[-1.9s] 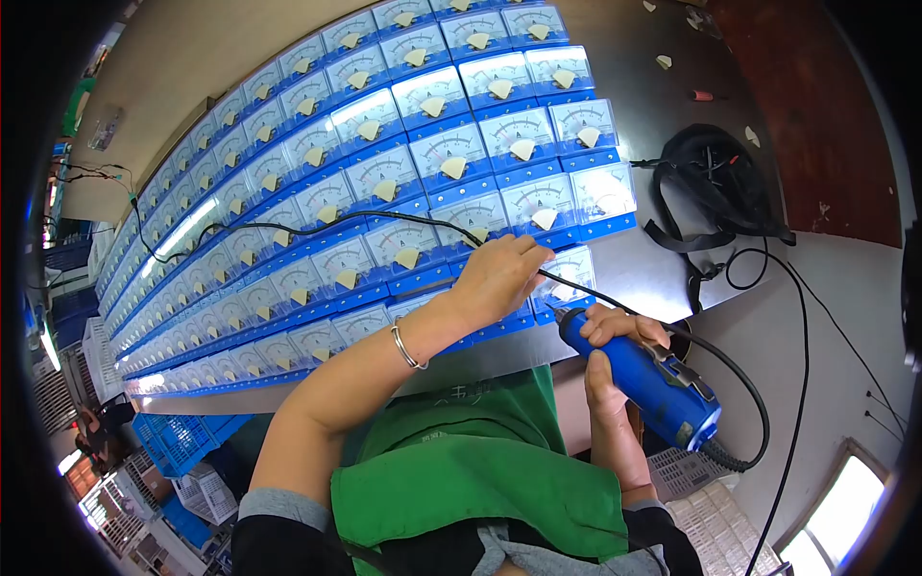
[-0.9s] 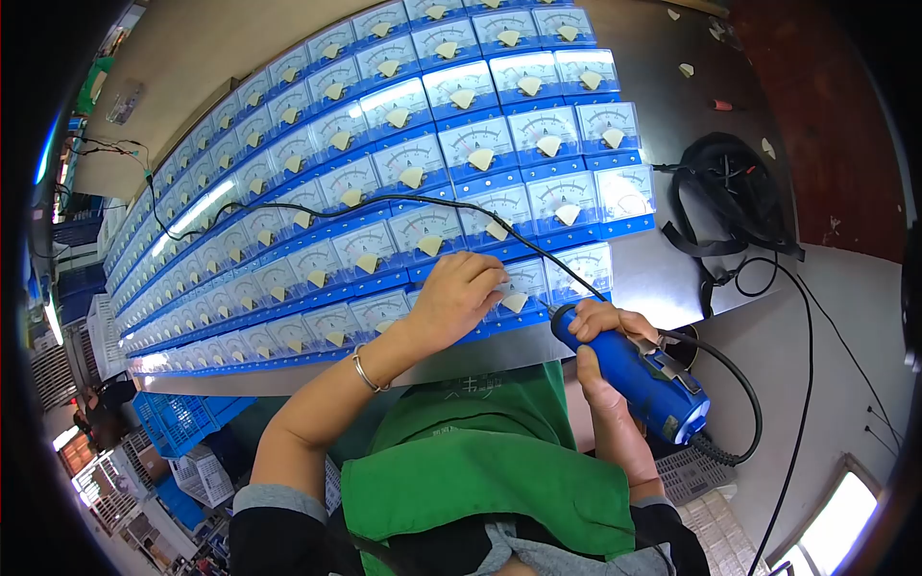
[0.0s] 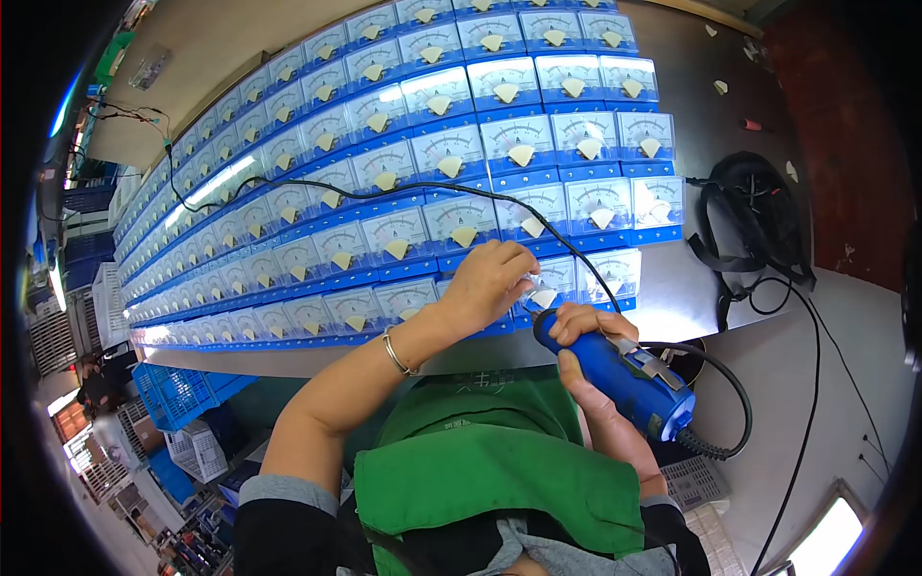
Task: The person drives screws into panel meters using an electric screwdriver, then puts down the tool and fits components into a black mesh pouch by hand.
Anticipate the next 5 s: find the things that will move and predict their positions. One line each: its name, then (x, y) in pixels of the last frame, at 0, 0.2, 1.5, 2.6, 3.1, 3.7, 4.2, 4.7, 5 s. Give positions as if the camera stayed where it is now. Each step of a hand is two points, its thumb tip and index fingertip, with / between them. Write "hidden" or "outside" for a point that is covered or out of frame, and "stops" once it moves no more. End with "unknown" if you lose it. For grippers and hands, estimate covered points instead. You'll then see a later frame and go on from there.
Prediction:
blue electric screwdriver: (619, 376) (624, 377) (599, 369) (538, 365) (535, 363) (529, 365) (535, 370) (442, 157) (460, 168)
left hand: (526, 286)/(532, 275) (525, 285)/(531, 273) (480, 296)/(485, 281) (479, 295)/(478, 284) (480, 295)/(477, 285) (480, 295)/(478, 284) (480, 291)/(477, 282) (478, 295)/(478, 287) (479, 296)/(480, 289)
right hand: (555, 356)/(605, 312) (561, 363)/(607, 312) (535, 356)/(579, 306) (473, 358)/(494, 308) (470, 358)/(490, 306) (464, 358)/(467, 318) (455, 349)/(457, 295) (466, 207)/(467, 142) (483, 229)/(494, 171)

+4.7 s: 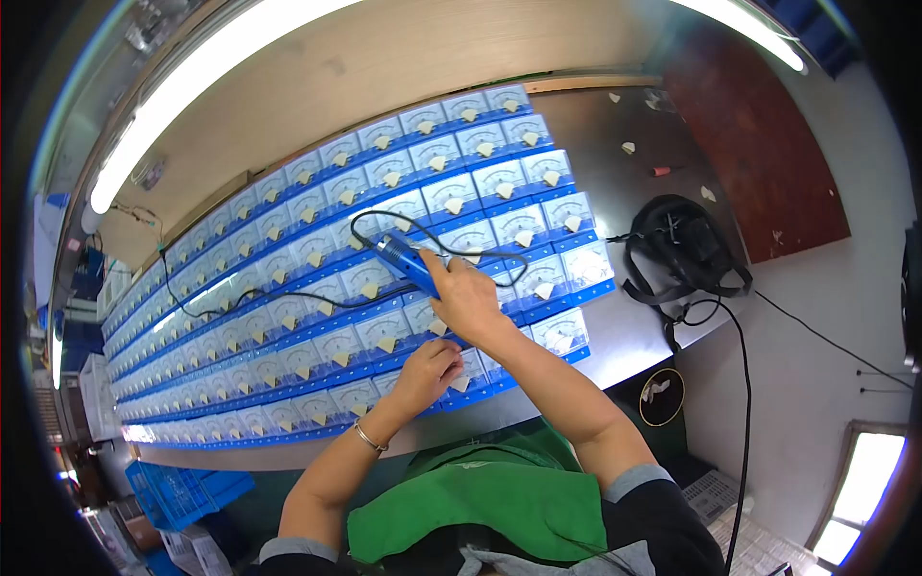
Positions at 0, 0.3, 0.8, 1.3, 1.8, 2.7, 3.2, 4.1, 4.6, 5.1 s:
blue electric screwdriver: (413, 266) (429, 273) (449, 306) stops
left hand: (457, 370)/(456, 363) (458, 370)/(458, 364) (462, 367)/(464, 357) (462, 345)/(464, 333) (467, 332)/(465, 327) (459, 350)/(452, 348) (606, 281)/(602, 271) (655, 240)/(655, 223) (648, 243)/(651, 227) (645, 248)/(651, 228)
right hand: (437, 303)/(430, 253) (452, 318)/(453, 272) (741, 383)/(716, 364) (886, 357)/(883, 377) (800, 212)/(785, 189) (641, 233)/(637, 231) (682, 227)/(681, 219) (681, 227)/(681, 214) (718, 266)/(722, 264) (714, 239)/(715, 237)

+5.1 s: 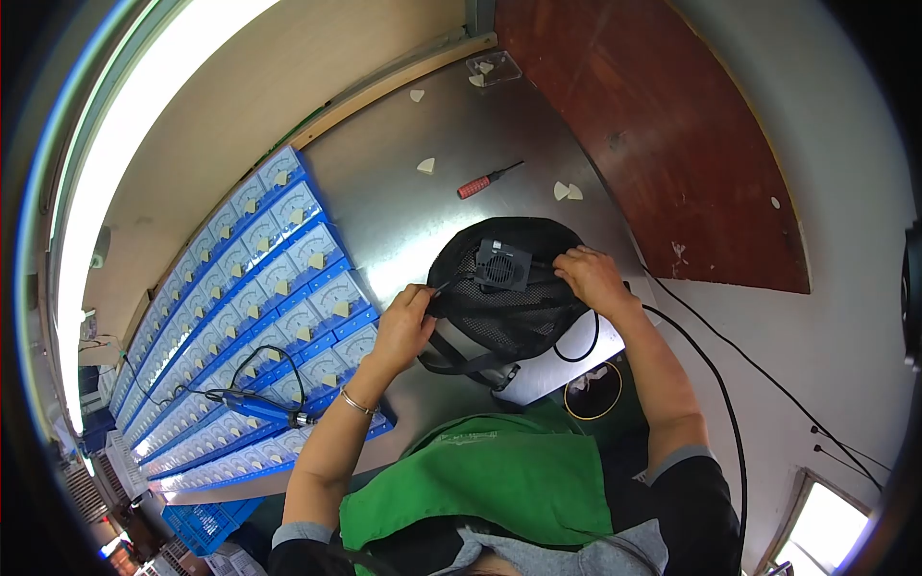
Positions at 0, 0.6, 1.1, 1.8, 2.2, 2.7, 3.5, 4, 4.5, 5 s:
left hand: (429, 320)/(434, 293) (451, 306)/(452, 284) (431, 317)/(432, 296) (433, 322)/(432, 309) (433, 325)/(437, 316) (546, 366)/(562, 340) (556, 353)/(574, 327) (586, 399)/(610, 378) (538, 378)/(549, 357) (456, 310)/(460, 286)
right hand: (559, 274)/(562, 269) (569, 279)/(568, 267) (461, 309)/(446, 298) (467, 298)/(467, 296) (481, 312)/(476, 302) (641, 337)/(645, 333) (667, 321)/(673, 324) (596, 301)/(599, 278) (550, 331)/(523, 281) (541, 304)/(499, 259)

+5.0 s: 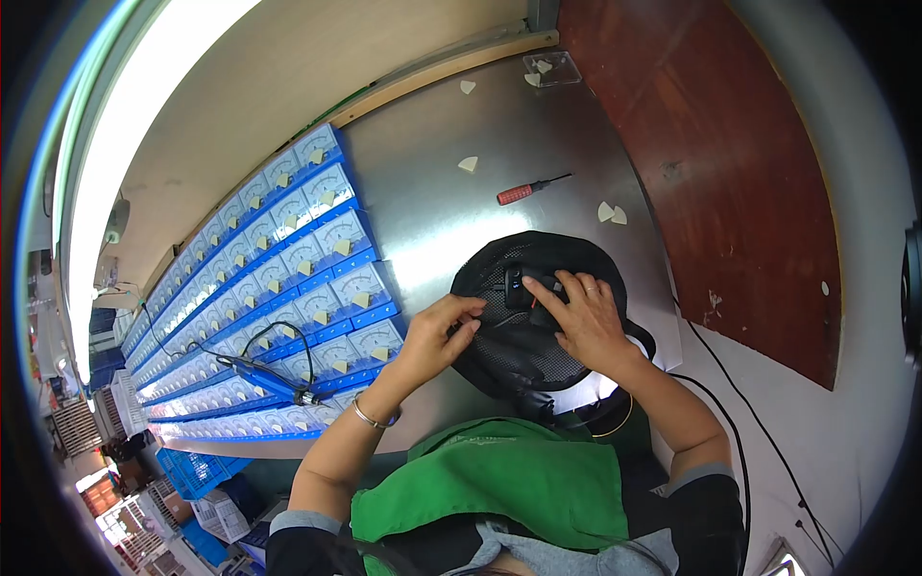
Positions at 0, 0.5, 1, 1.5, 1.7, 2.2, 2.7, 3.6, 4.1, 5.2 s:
left hand: (476, 326)/(483, 302) (459, 316)/(460, 288) (458, 343)/(459, 294) (447, 325)/(466, 301) (444, 325)/(459, 305) (443, 329)/(443, 306) (440, 327)/(439, 307) (446, 329)/(442, 310) (431, 328)/(434, 318) (456, 332)/(454, 308)
right hand: (564, 330)/(528, 280) (563, 300)/(519, 254) (569, 315)/(527, 256) (574, 297)/(518, 265) (575, 301)/(518, 267) (572, 312)/(523, 270) (579, 299)/(526, 274) (569, 317)/(530, 279) (565, 316)/(537, 273) (472, 322)/(473, 313)

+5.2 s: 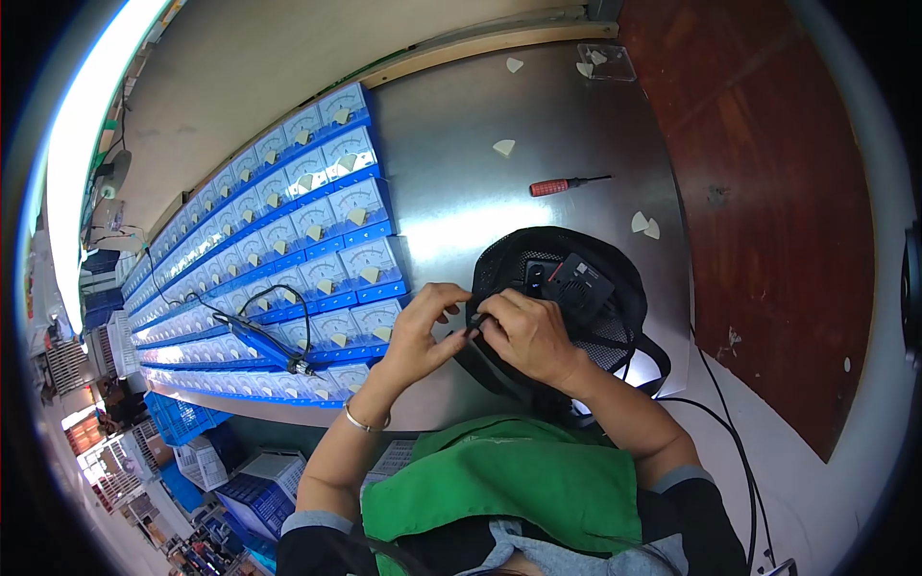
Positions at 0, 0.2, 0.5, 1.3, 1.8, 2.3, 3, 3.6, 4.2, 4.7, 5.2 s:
black mesh pouch with electronics: (560, 305) (557, 304) (556, 303) (558, 304) (556, 304) (552, 303) (547, 303) (547, 303) (549, 300) (549, 303) (544, 296)
right hand: (487, 321)/(489, 311) (491, 313)/(491, 303) (502, 301)/(505, 295) (510, 316)/(514, 310) (505, 320)/(508, 313) (491, 318)/(493, 308) (494, 329)/(494, 317) (496, 315)/(496, 308) (502, 330)/(504, 320) (521, 353)/(518, 336) (528, 326)/(525, 310)

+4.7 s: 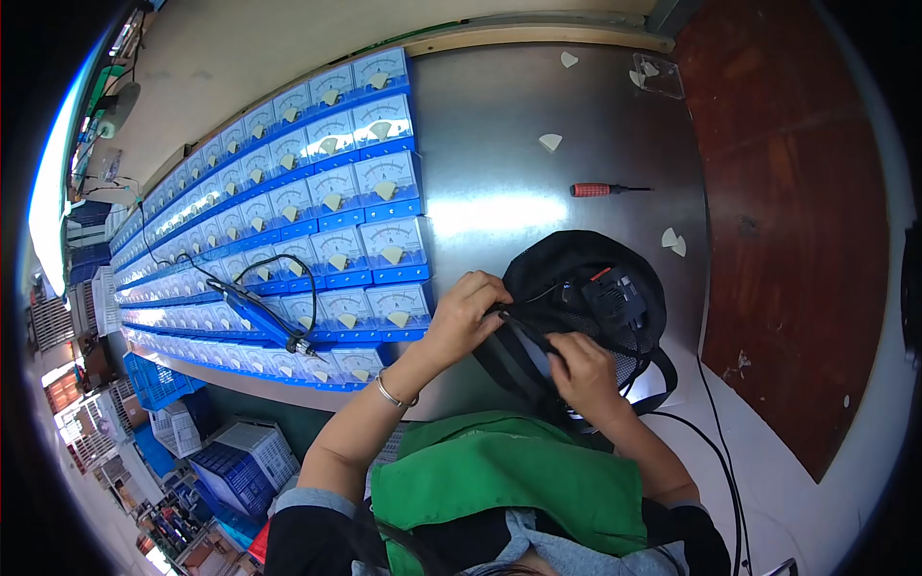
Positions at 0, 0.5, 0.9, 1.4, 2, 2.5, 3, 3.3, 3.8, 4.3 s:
left hand: (496, 317)/(506, 298) (511, 317)/(509, 300) (507, 321)/(505, 308) (514, 323)/(502, 309) (488, 297)/(484, 300) (483, 311)/(481, 301) (482, 314)/(491, 308) (478, 311)/(484, 297) (496, 312)/(500, 296) (497, 314)/(500, 298)
right hand: (550, 356)/(550, 338) (565, 330)/(565, 314) (543, 334)/(544, 322) (528, 345)/(521, 338) (537, 335)/(539, 328) (529, 329)/(530, 317) (527, 300)/(529, 296) (531, 303)/(529, 300) (522, 308)/(520, 293) (504, 315)/(515, 310)

